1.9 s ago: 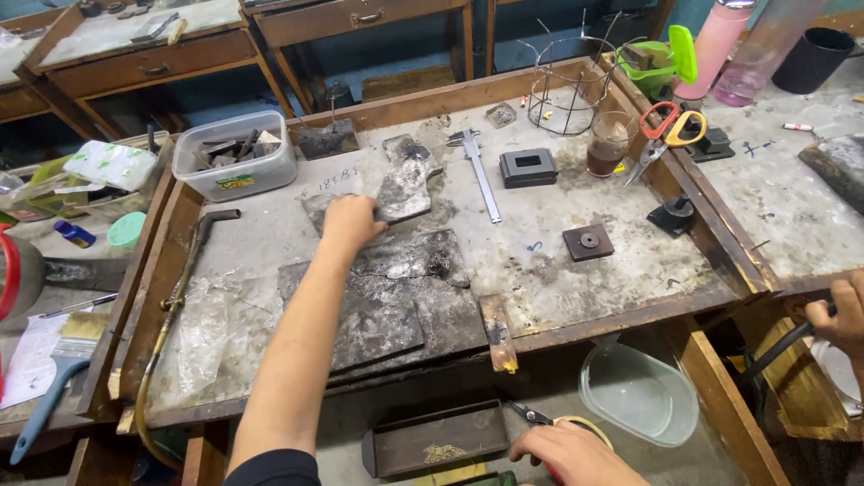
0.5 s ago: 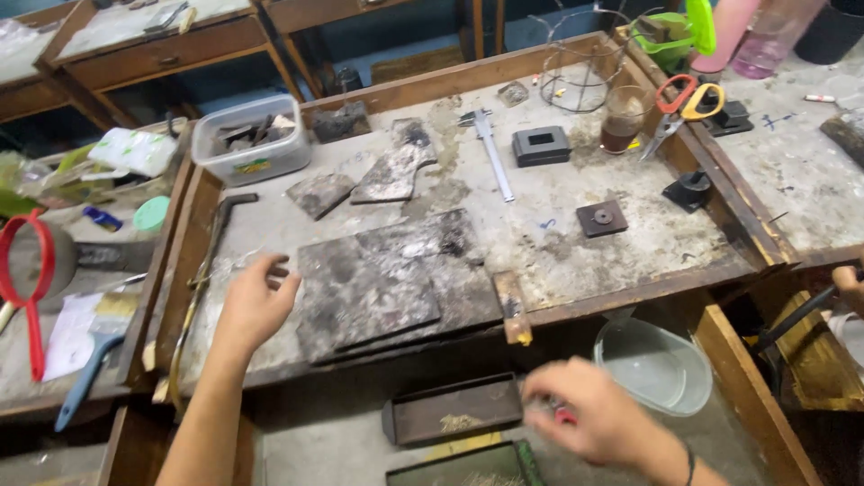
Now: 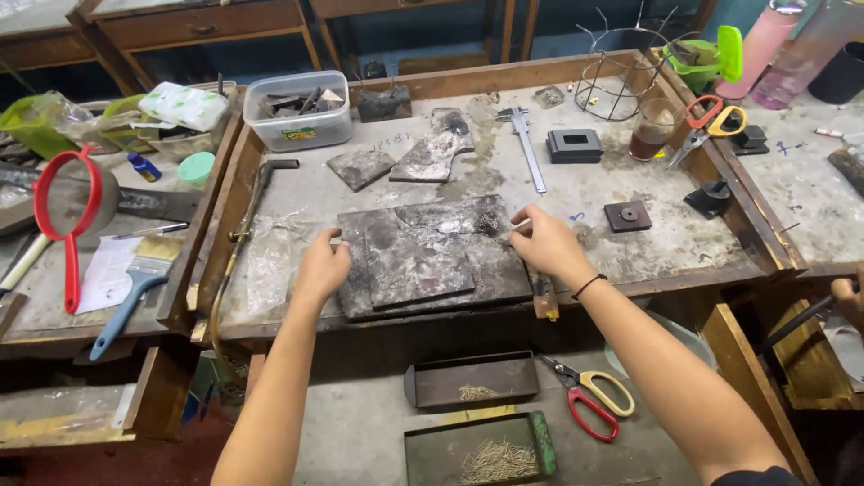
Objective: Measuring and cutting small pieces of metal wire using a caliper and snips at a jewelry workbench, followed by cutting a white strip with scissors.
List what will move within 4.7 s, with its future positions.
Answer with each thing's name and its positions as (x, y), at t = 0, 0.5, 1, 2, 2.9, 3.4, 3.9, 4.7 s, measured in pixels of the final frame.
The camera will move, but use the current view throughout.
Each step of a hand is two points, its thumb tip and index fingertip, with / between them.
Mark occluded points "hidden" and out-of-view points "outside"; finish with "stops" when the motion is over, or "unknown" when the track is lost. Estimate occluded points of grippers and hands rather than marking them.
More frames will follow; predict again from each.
left hand: (348, 244)/(342, 232) (352, 247)/(351, 229) (377, 293)/(366, 264) (376, 308)/(364, 277) (375, 302)/(369, 283) (395, 310)/(384, 296) (391, 320)/(383, 296) (392, 412)/(390, 392)
right hand: (512, 238)/(515, 224) (518, 235)/(517, 221) (465, 291)/(458, 251) (461, 306)/(456, 254) (470, 293)/(469, 243) (455, 309)/(467, 279) (453, 251)/(463, 221) (559, 429)/(554, 390)

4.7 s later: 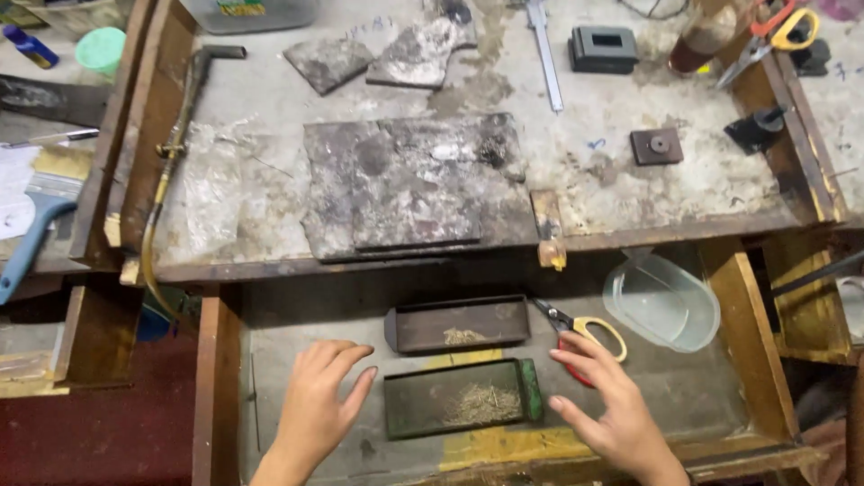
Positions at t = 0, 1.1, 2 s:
left hand: (371, 372)/(369, 350) (402, 439)/(398, 368) (413, 444)/(407, 370)
right hand: (556, 394)/(553, 352) (536, 429)/(510, 364) (490, 448)/(471, 428)

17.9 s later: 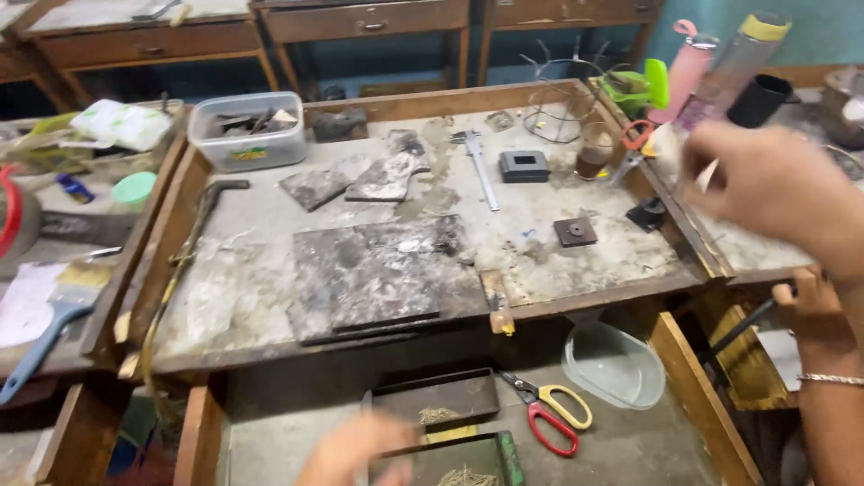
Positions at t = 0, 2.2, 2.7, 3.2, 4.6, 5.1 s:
orange and yellow handled scissors: (632, 149) (793, 128) (484, 366) (459, 395) (499, 357) (503, 363)
curled white strip: hidden hidden (410, 347) (411, 377) (437, 378) (422, 378)
right hand: (689, 191)/(690, 190) (778, 149)/(789, 132) (451, 386)/(474, 381) (439, 413)/(450, 407) (466, 377)/(482, 375) (469, 397)/(476, 381)

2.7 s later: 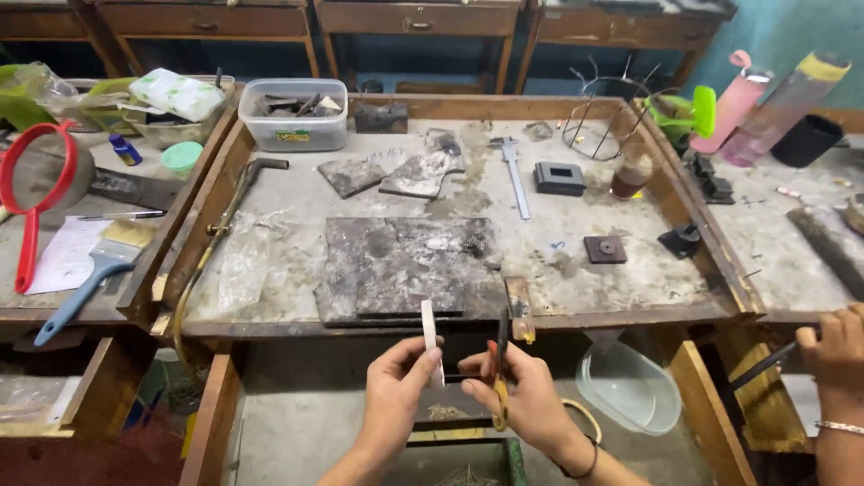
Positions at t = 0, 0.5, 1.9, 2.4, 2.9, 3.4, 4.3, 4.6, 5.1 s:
orange and yellow handled scissors: (501, 367) (472, 393) (516, 360) (519, 367) (569, 348) (569, 344) (549, 348) (536, 357) (535, 373)
curled white strip: (431, 340) (428, 369) (456, 372) (441, 370) (478, 359) (484, 351) (482, 372) (489, 387) (434, 354)
left hand: (436, 352)/(442, 343) (424, 350)/(425, 350) (453, 407)/(459, 397) (409, 383)/(416, 367) (434, 378)/(428, 376) (458, 395)/(460, 356) (473, 426)/(481, 414) (469, 436)/(489, 403) (430, 410)/(440, 343)
right hand: (466, 382)/(490, 380) (450, 408)/(462, 404) (481, 376)/(497, 377) (483, 395)/(491, 381) (527, 370)/(534, 365) (531, 362)/(537, 359) (507, 365)/(518, 367) (495, 375)/(507, 375) (523, 400)/(541, 374)

